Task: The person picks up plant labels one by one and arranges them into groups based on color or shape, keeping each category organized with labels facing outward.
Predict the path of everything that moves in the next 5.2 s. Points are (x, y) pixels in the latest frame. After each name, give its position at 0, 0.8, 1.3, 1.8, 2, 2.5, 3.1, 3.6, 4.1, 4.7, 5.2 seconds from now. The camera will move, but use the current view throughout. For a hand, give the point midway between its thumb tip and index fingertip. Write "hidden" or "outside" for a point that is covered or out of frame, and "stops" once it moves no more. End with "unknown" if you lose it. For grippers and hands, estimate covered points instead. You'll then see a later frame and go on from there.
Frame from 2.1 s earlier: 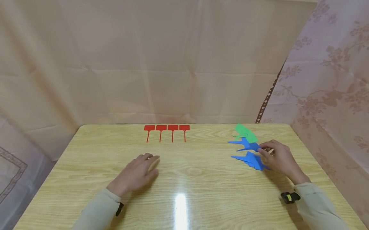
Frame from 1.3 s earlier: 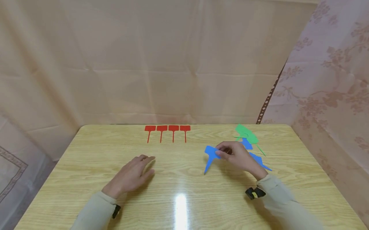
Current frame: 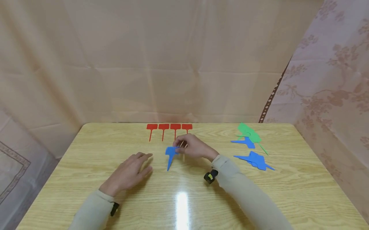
blue plant label: (171, 153) (174, 159) (165, 157) (151, 152) (149, 152) stops
left hand: (152, 161) (152, 161) (150, 159) (143, 156) (142, 154) (140, 153) (140, 149) (140, 146) stops
right hand: (176, 150) (178, 155) (168, 155) (155, 150) (152, 149) (151, 148) (165, 153) (209, 157) (250, 156) (255, 159) (256, 158)

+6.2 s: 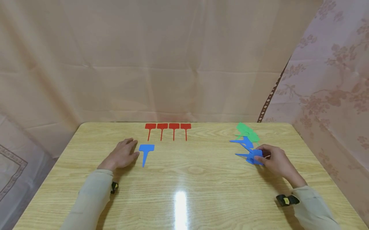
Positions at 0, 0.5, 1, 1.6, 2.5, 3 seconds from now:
blue plant label: (254, 155) (233, 159) (212, 158) (185, 155) (163, 151) (163, 151)
right hand: (254, 155) (231, 154) (213, 157) (185, 153) (163, 148) unknown

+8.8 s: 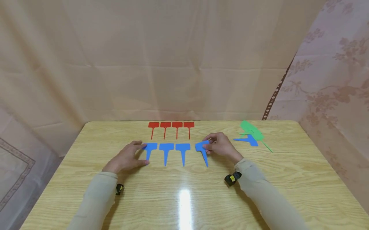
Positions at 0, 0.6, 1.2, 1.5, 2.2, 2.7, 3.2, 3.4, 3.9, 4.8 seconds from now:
blue plant label: (250, 140) (250, 140) (250, 140) (250, 140) (248, 138) (256, 147) (240, 144) (230, 151) (215, 151) (214, 149)
right hand: (204, 144) (201, 146) (202, 147) (203, 147) (246, 141) (253, 148) (242, 140) (229, 144) (216, 147) (217, 147)

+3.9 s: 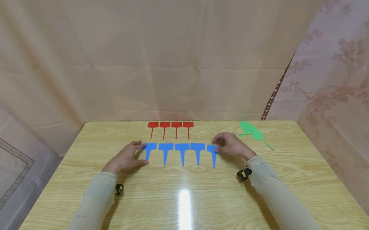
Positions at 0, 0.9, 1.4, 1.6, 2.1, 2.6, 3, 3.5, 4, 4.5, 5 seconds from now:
green plant label: (253, 132) (253, 132) (253, 132) (253, 132) (253, 132) (253, 132) (254, 132) (242, 132) (191, 167) (153, 188) (142, 184)
right hand: (215, 147) (216, 147) (225, 144) (238, 138) (256, 137) (257, 136) (257, 136) (243, 134) (194, 167) (157, 186) (146, 181)

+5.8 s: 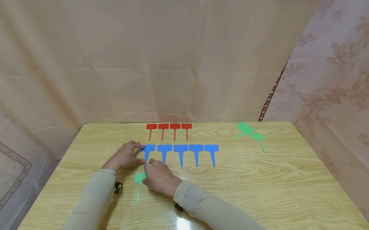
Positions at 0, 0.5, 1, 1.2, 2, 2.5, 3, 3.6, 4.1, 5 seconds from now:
left hand: (146, 153) (146, 153) (146, 154) (146, 153) (146, 152) (156, 152) (169, 159) (165, 158) (165, 158) (143, 152)
right hand: (148, 181) (147, 177) (147, 176) (147, 175) (152, 173) (180, 170) (195, 168) (195, 166) (184, 163) (182, 155)

